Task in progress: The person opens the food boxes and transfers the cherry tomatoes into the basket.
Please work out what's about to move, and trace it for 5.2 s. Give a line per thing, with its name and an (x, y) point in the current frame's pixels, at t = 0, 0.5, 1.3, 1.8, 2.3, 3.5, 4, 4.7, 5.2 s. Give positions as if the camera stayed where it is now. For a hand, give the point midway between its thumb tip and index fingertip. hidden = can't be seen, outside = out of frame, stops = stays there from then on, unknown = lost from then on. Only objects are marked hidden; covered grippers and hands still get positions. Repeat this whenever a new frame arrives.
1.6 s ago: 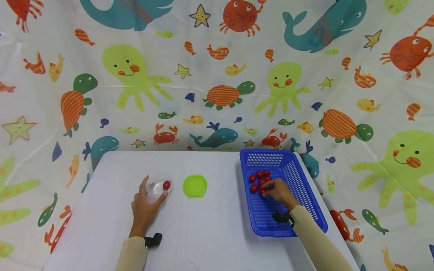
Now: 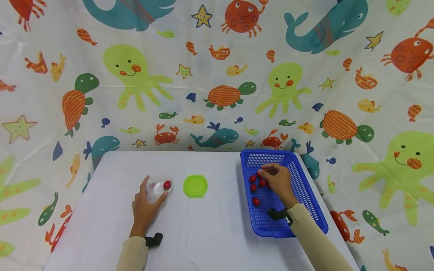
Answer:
right hand: (257, 169) (253, 166) (244, 164) (235, 164) (228, 164) (212, 166) (207, 167) (199, 169) (192, 170)

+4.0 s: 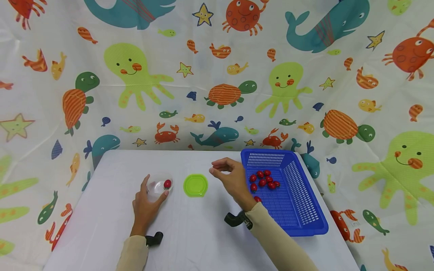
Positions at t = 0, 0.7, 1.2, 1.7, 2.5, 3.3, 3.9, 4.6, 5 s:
right hand: (207, 166) (200, 167) (192, 169) (183, 172) (170, 176) (160, 176) (157, 179) stops

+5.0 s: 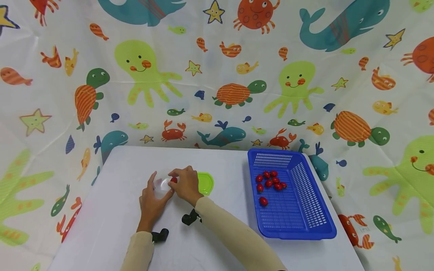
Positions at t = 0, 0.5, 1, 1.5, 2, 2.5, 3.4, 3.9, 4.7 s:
red cherry tomato: (174, 181) (172, 181) (171, 181) (169, 184) (167, 188) (169, 182) (175, 175) (179, 172) (189, 164)
right hand: (164, 179) (161, 180) (162, 181) (163, 184) (159, 187) (161, 184) (167, 176) (171, 172) (183, 164)

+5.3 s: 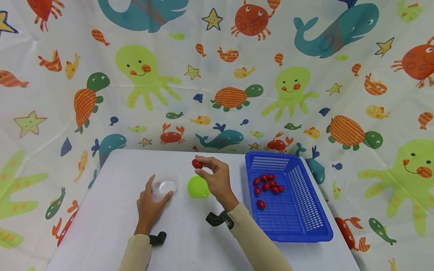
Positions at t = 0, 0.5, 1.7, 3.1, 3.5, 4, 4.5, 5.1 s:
red cherry tomato: (197, 163) (208, 164) (232, 162) (266, 165) (274, 168) (280, 172) (282, 175) (283, 178)
right hand: (192, 164) (203, 163) (229, 161) (263, 164) (272, 167) (278, 172) (280, 174) (281, 177)

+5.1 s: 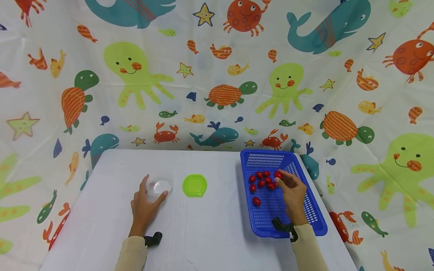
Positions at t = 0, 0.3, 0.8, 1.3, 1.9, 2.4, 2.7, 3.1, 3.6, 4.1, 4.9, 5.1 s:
red cherry tomato: (278, 175) (278, 175) (278, 177) (279, 179) (278, 183) (277, 185) (278, 186) (277, 187) (275, 188) (274, 188) (272, 191) (271, 192)
right hand: (276, 174) (276, 175) (275, 177) (276, 180) (276, 182) (275, 185) (275, 186) (273, 187) (272, 188) (271, 188) (269, 194) (268, 194)

